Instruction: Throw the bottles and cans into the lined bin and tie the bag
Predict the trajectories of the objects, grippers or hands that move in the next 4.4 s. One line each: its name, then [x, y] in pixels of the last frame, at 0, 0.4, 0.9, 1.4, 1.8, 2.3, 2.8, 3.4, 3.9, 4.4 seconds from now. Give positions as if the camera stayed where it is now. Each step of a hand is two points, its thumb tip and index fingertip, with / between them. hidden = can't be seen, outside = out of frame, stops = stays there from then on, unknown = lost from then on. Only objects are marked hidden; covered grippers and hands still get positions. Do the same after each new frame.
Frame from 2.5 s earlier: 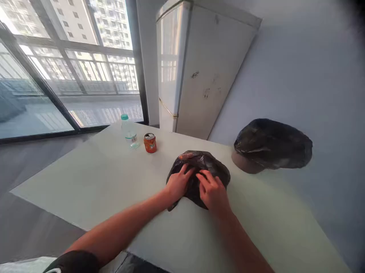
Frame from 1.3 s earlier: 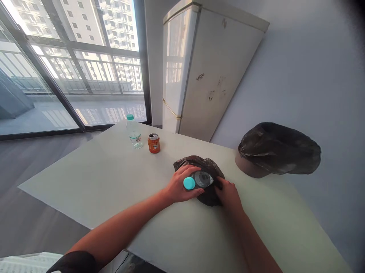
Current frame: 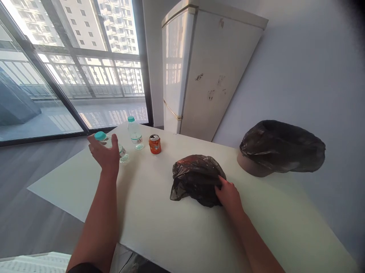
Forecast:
loose black plastic bag: [197, 179] [197, 179] [196, 180] [196, 181] [200, 180] [202, 182] stops
orange soda can: hidden hidden hidden hidden hidden [197, 179] [203, 174] [160, 160] [149, 155] [148, 155]
left hand: [115, 136]/[103, 136] [120, 137]/[103, 134] [124, 138]/[106, 132] [157, 154]/[156, 145] [186, 171]/[192, 162] [181, 169]/[185, 163] [198, 192]/[201, 166] [164, 166]/[165, 152] [152, 161]/[149, 152] [150, 160]/[148, 153]
right hand: [218, 186]/[216, 177] [218, 186]/[215, 178] [220, 187]/[214, 179] [219, 189]/[216, 179] [204, 187]/[198, 190] [199, 188]/[199, 172] [208, 179]/[209, 171] [200, 184]/[198, 178] [199, 185]/[198, 183] [198, 185]/[198, 184]

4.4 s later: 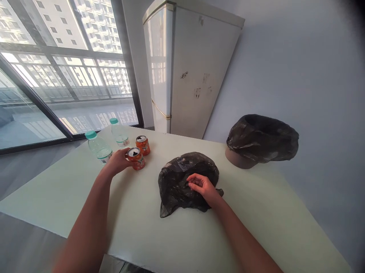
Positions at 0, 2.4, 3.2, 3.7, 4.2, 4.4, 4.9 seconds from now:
loose black plastic bag: [186, 182] [222, 201] [208, 201] [217, 198] [203, 207] [202, 198] [188, 200]
right hand: [188, 184]/[188, 182] [206, 172]/[207, 166] [205, 181]/[202, 176] [240, 160]/[230, 158] [197, 180]/[194, 177] [230, 163]/[232, 162] [201, 175]/[202, 172]

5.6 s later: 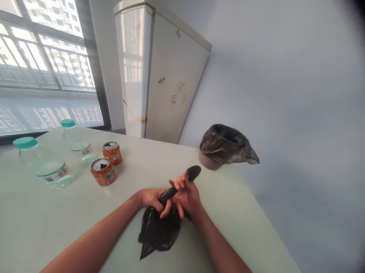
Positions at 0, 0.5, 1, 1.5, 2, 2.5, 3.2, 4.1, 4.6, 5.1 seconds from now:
loose black plastic bag: [163, 216] [163, 198] [172, 193] [174, 192] [180, 191] [166, 185] [181, 183] [174, 190] [231, 206] [236, 211]
left hand: [164, 218]/[160, 217] [171, 181]/[176, 200] [169, 205]/[169, 202] [170, 210]/[171, 209] [178, 196]/[174, 199] [174, 181]/[173, 182] [178, 187]/[175, 191] [175, 189]/[172, 196] [173, 200]/[164, 196] [172, 205]/[160, 197]
right hand: [187, 174]/[185, 181] [180, 187]/[173, 188] [188, 174]/[188, 170] [182, 176]/[178, 179] [191, 172]/[191, 181] [178, 184]/[175, 173] [185, 174]/[185, 176] [179, 187]/[178, 192] [235, 204]/[230, 201] [246, 181]/[240, 169]

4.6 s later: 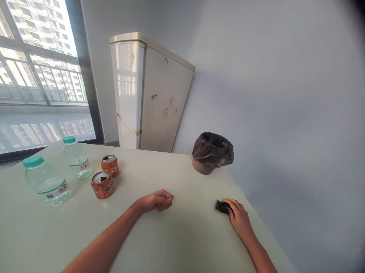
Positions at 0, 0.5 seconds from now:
right hand: [228, 205]/[223, 203] [232, 181]/[226, 171]

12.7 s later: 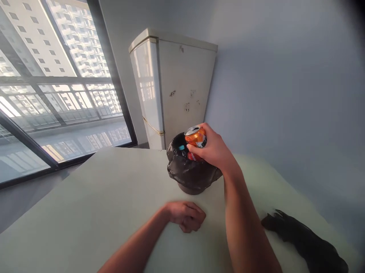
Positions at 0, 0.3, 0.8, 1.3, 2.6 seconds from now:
orange soda can: [196, 140] [190, 149] [189, 152] stops
black bin liner: [191, 166] [191, 166] [191, 166] [202, 162] [193, 138]
left hand: [204, 221]/[191, 217] [206, 218]/[192, 216] [204, 215]/[192, 216] [168, 173]/[168, 188] [109, 120]/[119, 124]
right hand: [191, 147]/[194, 135] [196, 142]/[201, 130] [244, 168]/[237, 145] [227, 165]/[224, 163] [264, 120]/[267, 121]

